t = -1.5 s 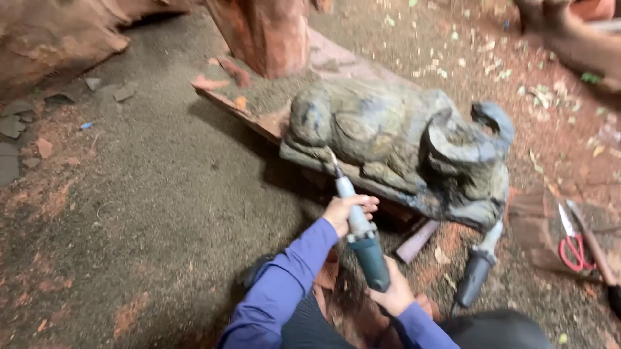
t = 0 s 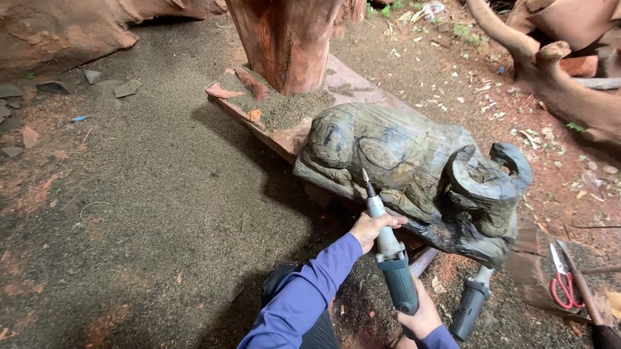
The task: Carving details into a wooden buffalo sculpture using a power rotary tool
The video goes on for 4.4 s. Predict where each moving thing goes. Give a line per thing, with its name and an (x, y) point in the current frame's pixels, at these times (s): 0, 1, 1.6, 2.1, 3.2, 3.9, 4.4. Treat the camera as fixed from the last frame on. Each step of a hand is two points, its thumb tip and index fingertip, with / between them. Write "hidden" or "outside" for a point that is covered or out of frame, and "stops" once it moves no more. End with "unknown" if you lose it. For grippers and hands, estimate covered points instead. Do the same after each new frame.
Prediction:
teal and silver rotary grinder: (391, 255) (416, 256) (445, 238) (439, 236) (426, 190) (420, 186) (424, 185)
left hand: (394, 224)/(400, 220) (410, 223)/(415, 221) (420, 201)/(429, 202) (411, 203)/(412, 205) (386, 165)/(404, 169) (381, 166)/(402, 167) (384, 165)/(410, 162)
right hand: (395, 315)/(403, 276) (437, 319)/(440, 273) (499, 307)/(478, 237) (491, 303)/(474, 233) (496, 240)/(458, 177) (492, 237)/(454, 171) (499, 233)/(457, 169)

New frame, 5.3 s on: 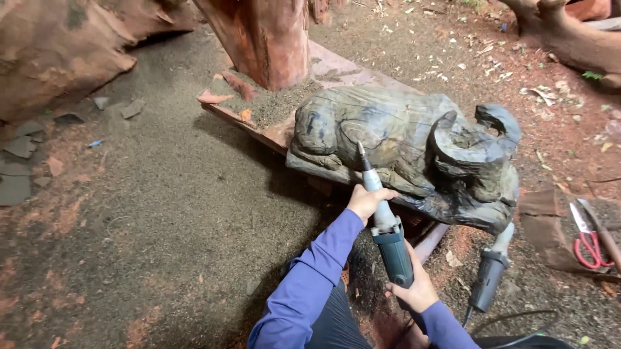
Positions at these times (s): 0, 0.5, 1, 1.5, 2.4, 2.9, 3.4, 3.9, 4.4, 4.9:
teal and silver rotary grinder: (387, 230) (389, 232) (387, 229) (394, 231) (449, 178) (452, 174) (447, 178) (440, 181) (436, 183) (432, 185)
left hand: (392, 193)/(387, 196) (396, 195)/(389, 194) (393, 192)/(387, 192) (404, 194)/(397, 195) (401, 158)/(413, 157) (402, 161)/(407, 161) (401, 161)/(406, 158) (398, 162)/(402, 166) (398, 165)/(398, 168) (397, 162)/(400, 162)
right hand: (392, 288)/(403, 240) (383, 289)/(401, 243) (384, 285)/(399, 237) (389, 288)/(400, 242) (540, 219)/(497, 153) (559, 213)/(498, 150) (536, 223)/(490, 156) (527, 232)/(477, 165) (519, 223)/(469, 166) (484, 248)/(467, 172)

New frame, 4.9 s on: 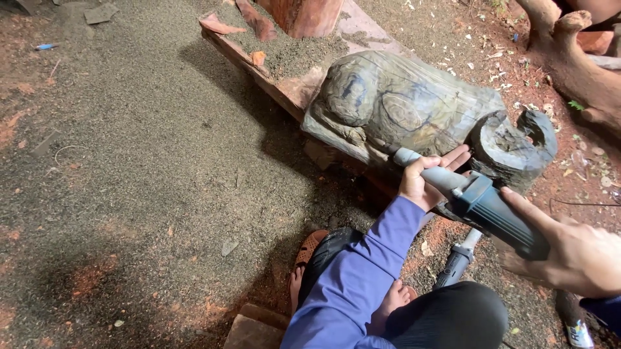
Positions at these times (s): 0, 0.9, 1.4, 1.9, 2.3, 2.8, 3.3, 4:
teal and silver rotary grinder: (467, 193) (462, 208) (467, 243) (459, 255) (455, 255) (451, 254) (448, 254) (446, 255)
left hand: (434, 161)/(437, 161) (447, 171)/(458, 160) (476, 202)/(470, 207) (464, 214)/(461, 217) (460, 218)/(454, 220) (459, 218)/(456, 221) (459, 217)/(453, 219) (459, 225)/(454, 225)
right hand: (507, 266)/(508, 188) (499, 280)/(497, 212) (460, 306)/(491, 251) (455, 321)/(482, 267) (457, 316)/(476, 262) (450, 309)/(467, 260) (449, 310)/(464, 259) (442, 307)/(457, 260)

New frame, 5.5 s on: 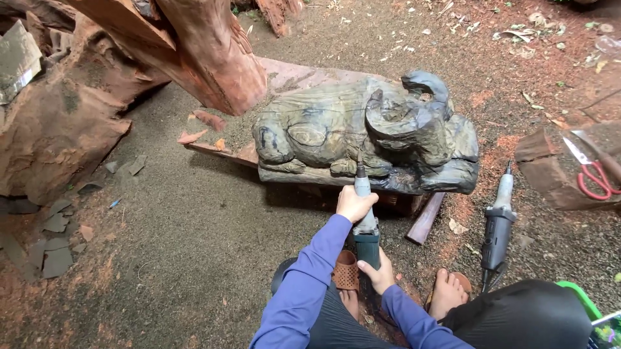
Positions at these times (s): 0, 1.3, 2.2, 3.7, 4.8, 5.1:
left hand: (372, 197)/(368, 201) (371, 195)/(367, 197) (378, 196)/(365, 191) (361, 187)/(365, 185) (364, 188)/(370, 187) (364, 191)/(370, 188)
right hand: (360, 264)/(364, 246) (375, 268)/(378, 252) (368, 266)/(377, 259) (370, 272)/(359, 266) (378, 270)/(372, 256) (379, 270)/(372, 254)

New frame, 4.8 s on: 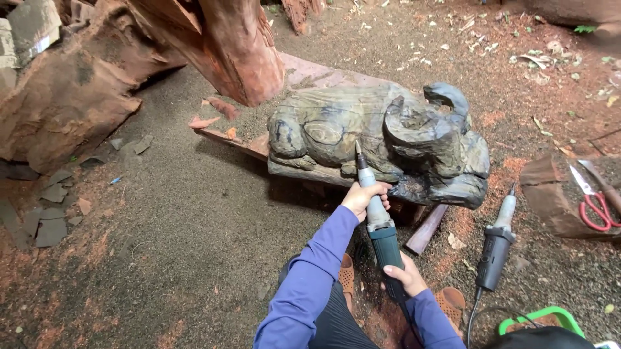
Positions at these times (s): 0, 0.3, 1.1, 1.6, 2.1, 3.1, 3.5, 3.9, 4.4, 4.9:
teal and silver rotary grinder: (381, 229) (382, 229) (388, 232) (390, 236) (389, 237) (390, 238) (377, 243) (408, 234) (448, 207) (446, 206)
left hand: (383, 187)/(389, 187) (382, 190)/(388, 188) (387, 194)/(389, 193) (391, 198)/(389, 198) (392, 201)/(388, 202) (396, 201)/(393, 203) (381, 201)/(382, 201) (391, 190)/(395, 184) (412, 166)/(414, 169) (410, 171)/(413, 173)
right hand: (386, 269)/(381, 255) (387, 270)/(381, 253) (391, 272)/(386, 255) (391, 275)/(387, 260) (391, 276)/(389, 262) (386, 275)/(384, 263) (382, 281)/(374, 264) (433, 314)/(444, 246) (516, 296)/(486, 218) (523, 292)/(482, 214)

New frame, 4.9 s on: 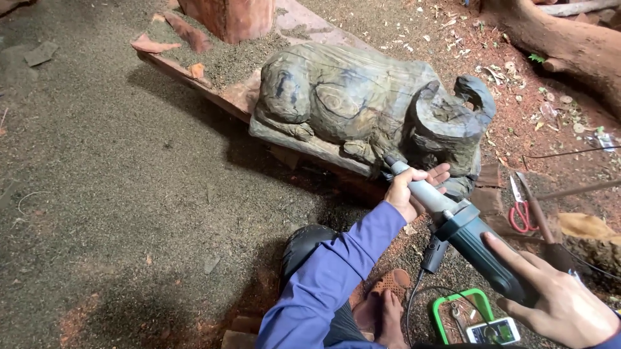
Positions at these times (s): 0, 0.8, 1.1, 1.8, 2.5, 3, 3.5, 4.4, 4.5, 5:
teal and silver rotary grinder: (454, 219) (463, 224) (456, 223) (467, 227) (403, 236) (349, 233) (347, 237) (354, 216) (354, 215) (363, 211)
left hand: (420, 177)/(424, 180) (428, 183)/(433, 186) (423, 183)/(428, 185) (434, 188)/(434, 188) (407, 187)/(406, 180) (347, 186)/(349, 178) (351, 188)/(352, 183) (368, 174)/(362, 177) (370, 174)/(362, 176) (369, 164)/(374, 162)
right hand: (516, 307)/(489, 232) (529, 315)/(497, 237) (516, 312)/(493, 237) (533, 310)/(504, 239) (416, 309)/(425, 250) (378, 317)/(381, 265) (361, 312)/(371, 266) (343, 266)/(351, 238) (343, 266)/(350, 239) (364, 273)/(368, 227)

